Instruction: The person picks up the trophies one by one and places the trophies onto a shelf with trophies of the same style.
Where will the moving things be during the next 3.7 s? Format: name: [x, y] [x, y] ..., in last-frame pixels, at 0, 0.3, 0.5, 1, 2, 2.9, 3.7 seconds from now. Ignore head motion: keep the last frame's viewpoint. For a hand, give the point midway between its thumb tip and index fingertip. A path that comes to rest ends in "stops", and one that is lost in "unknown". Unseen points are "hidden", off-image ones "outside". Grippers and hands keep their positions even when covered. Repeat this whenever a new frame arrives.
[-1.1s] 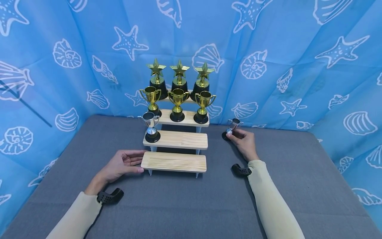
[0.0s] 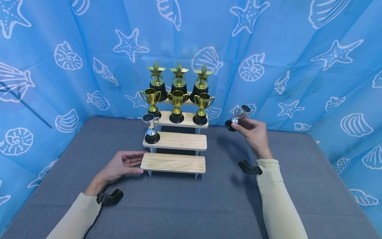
small silver cup trophy: [237, 118] [234, 115] [231, 116] [225, 119] [197, 128] [178, 128] hidden
right hand: [237, 121] [233, 118] [230, 119] [224, 122] [197, 134] [179, 133] unknown

